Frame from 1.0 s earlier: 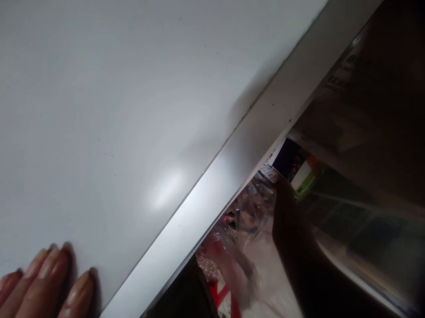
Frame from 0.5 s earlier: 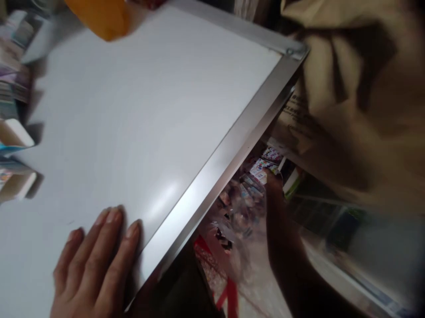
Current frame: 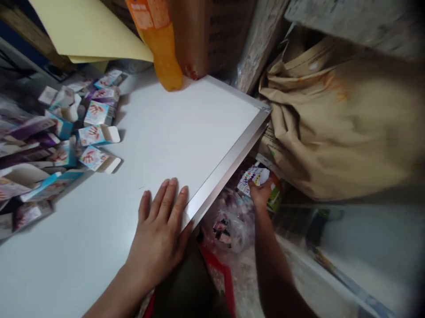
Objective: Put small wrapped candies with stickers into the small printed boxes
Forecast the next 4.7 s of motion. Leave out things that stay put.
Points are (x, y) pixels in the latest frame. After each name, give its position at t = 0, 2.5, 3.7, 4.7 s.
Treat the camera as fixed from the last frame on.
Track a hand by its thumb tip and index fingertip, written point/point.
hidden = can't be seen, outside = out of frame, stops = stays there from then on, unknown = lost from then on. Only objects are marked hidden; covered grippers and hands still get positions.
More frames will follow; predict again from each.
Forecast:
stack of nail sticker sheets: (254, 179) (131, 200) outside (102, 224)
left hand: (189, 222)/(186, 191) (114, 190)/(121, 168) outside outside

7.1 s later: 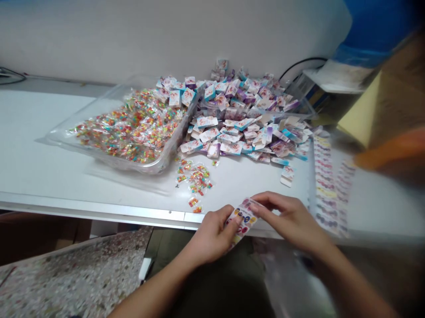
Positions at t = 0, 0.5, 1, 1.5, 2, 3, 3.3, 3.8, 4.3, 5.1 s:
nail sticker sheet: (242, 220) (231, 225) (229, 230) (236, 216) (235, 205) (296, 219) (305, 194) (232, 202) (174, 210) hidden
small printed box: (287, 176) (287, 176) (287, 176) (287, 176) (287, 176) (297, 162) (263, 185) (226, 205) (175, 215) (204, 205)
small clear packet of colorful candy: (195, 205) (195, 205) (195, 205) (195, 205) (195, 205) (195, 205) (195, 205) (195, 205) (195, 205) (208, 200)
left hand: (244, 216)/(239, 227) (238, 220)/(237, 204) (236, 218)/(234, 227) (235, 208)/(237, 212) (238, 202)/(242, 201) (295, 174)/(297, 175) (270, 191)/(268, 179) (229, 213)/(230, 194) (177, 219)/(175, 209) (207, 211)/(208, 201)
right hand: (253, 207)/(247, 206) (240, 217)/(235, 209) (238, 219)/(236, 220) (242, 215)/(241, 219) (241, 209)/(237, 203) (307, 222)/(300, 226) (312, 194)/(307, 198) (239, 200)/(238, 193) (197, 202)/(195, 196) (212, 199)/(211, 199)

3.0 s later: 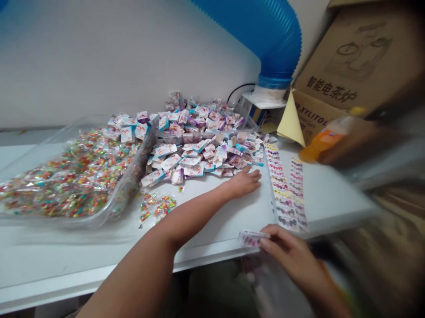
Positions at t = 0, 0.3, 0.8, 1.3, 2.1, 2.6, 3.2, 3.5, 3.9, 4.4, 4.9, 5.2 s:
nail sticker sheet: (254, 238) (254, 210) (194, 236) (130, 267) hidden hidden hidden hidden hidden hidden hidden hidden
small printed box: (253, 175) (222, 208) (181, 246) (122, 279) (161, 251) (161, 253) (159, 257) (149, 267) (154, 267) (152, 263) stops
small clear packet of colorful candy: (162, 247) (162, 247) (162, 247) (162, 247) (172, 239) (173, 241) (166, 245) hidden hidden hidden hidden hidden
left hand: (253, 187)/(255, 187) (228, 213)/(224, 201) (192, 250)/(189, 229) (134, 277)/(131, 266) (171, 253)/(171, 242) (173, 253)/(168, 241) (172, 255)/(160, 244) (156, 268)/(159, 258) (156, 265)/(156, 252) (157, 257)/(158, 252) (154, 256)/(159, 250) (153, 258)/(158, 247)
right hand: (261, 239)/(260, 243) (258, 210)/(258, 213) (198, 233)/(199, 225) (160, 246)/(159, 238) (175, 238)/(176, 238) (174, 243)/(170, 243) (171, 245)/(166, 243) (168, 255)/(160, 257) (164, 262)/(169, 239) (165, 259)/(154, 253) (171, 261)/(154, 256) (179, 266)/(157, 257)

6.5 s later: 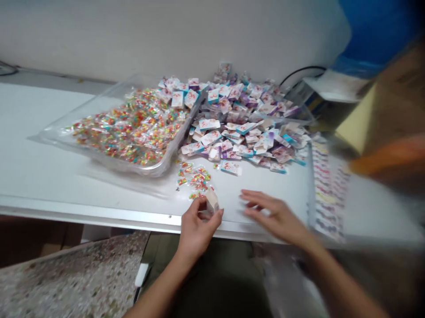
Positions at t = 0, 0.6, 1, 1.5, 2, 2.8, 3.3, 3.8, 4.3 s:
nail sticker sheet: (340, 196) (342, 198) (314, 212) (227, 254) (225, 241) (222, 239) (224, 227) (244, 216) (233, 219)
small printed box: (211, 201) (215, 202) (210, 204) (210, 204) (210, 204) (210, 204) (210, 204) (218, 202) (222, 219)
left hand: (222, 209)/(214, 201) (221, 204)/(211, 189) (275, 241)/(261, 201) (236, 227)/(231, 231) (230, 231)/(227, 236) (223, 220)/(225, 221) (225, 225)/(226, 227) (216, 211)/(214, 199) (219, 224)/(221, 216)
right hand: (249, 212)/(240, 199) (341, 191)/(339, 189) unknown

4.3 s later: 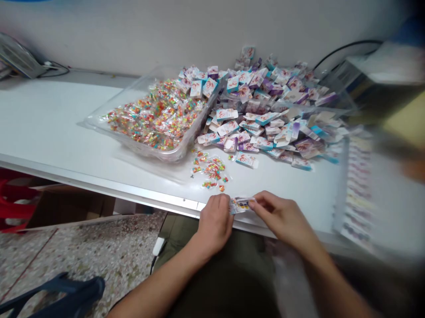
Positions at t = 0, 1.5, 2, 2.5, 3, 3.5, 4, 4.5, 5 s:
small printed box: (232, 207) (208, 200) (216, 198) (216, 202) (220, 203) (212, 204) (214, 202) (211, 198) (211, 197)
small clear packet of colorful candy: hidden (229, 181) (224, 195) (219, 196) hidden hidden hidden hidden hidden
left hand: (228, 212)/(231, 204) (212, 206)/(213, 192) (218, 206)/(220, 191) (217, 208)/(218, 193) (221, 213)/(220, 197) (216, 205)/(213, 199) (213, 202)/(209, 198) (211, 195)/(210, 195) (212, 195)/(211, 194)
right hand: (250, 204)/(250, 207) (233, 179)/(237, 180) (224, 192)/(226, 192) (225, 200)/(219, 200) (223, 201)/(226, 205) (219, 204)/(217, 209) (220, 202)/(218, 198) (220, 197)/(214, 194) (224, 207)/(211, 197)

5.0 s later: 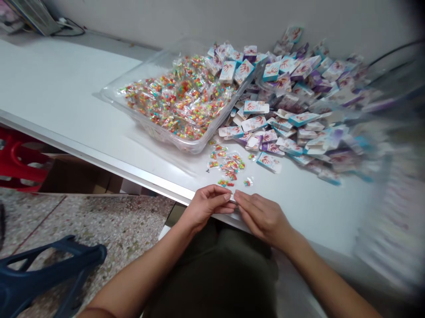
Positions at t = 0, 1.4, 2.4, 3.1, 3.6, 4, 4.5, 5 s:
nail sticker sheet: hidden hidden hidden hidden hidden hidden (261, 245) (256, 221)
small printed box: (269, 162) (269, 162) (265, 191) (245, 191) (232, 184) stops
left hand: (234, 196)/(230, 194) (237, 206)/(232, 184) (250, 210)/(250, 187) (243, 200)/(241, 184) (234, 194)/(227, 179) (306, 245)/(307, 210) (279, 224)/(271, 230) (264, 220)/(257, 221)
right hand: (243, 210)/(231, 198) (249, 200)/(237, 188) (268, 195)/(262, 180) (391, 208)/(389, 204) (391, 208)/(395, 198) unknown

